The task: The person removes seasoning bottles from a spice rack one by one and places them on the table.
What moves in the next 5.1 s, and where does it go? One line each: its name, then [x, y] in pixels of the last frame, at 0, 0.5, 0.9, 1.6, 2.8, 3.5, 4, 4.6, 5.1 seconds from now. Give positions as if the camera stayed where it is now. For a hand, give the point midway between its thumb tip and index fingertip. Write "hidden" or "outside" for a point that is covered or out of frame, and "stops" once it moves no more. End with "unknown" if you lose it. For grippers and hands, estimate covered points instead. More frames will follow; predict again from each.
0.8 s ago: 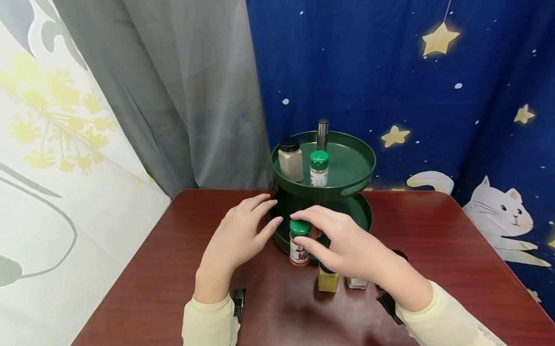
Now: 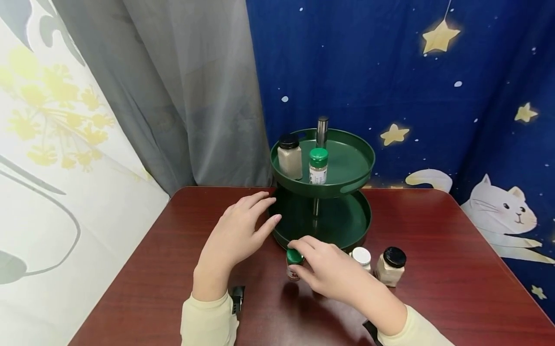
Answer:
green-capped spice bottle with red label: [294, 264] [293, 271] [293, 272] [293, 273] [297, 280] stops
green-capped spice bottle with white label: [318, 166] [318, 166] [318, 166] [318, 166] [317, 167] [316, 165] [311, 164] [280, 205] [270, 229]
left hand: [272, 210] [267, 212] [268, 214] [268, 198] unknown
right hand: [285, 260] [285, 265] [287, 270] [287, 268] [309, 157] [308, 151] [300, 150] [268, 196] [257, 223]

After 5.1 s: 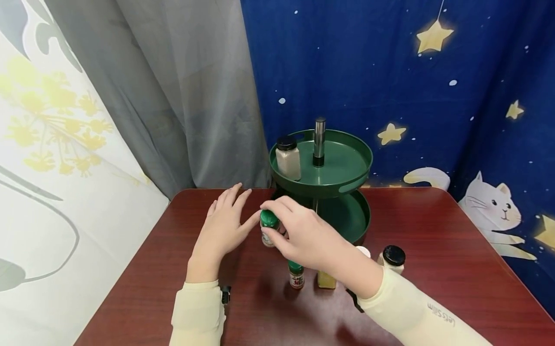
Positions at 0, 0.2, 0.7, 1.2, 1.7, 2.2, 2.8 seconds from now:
green-capped spice bottle with white label: [270, 228] [265, 242] [264, 262] stops
right hand: [257, 222] [253, 235] [256, 259] [256, 262] [255, 262] [256, 262] [258, 254]

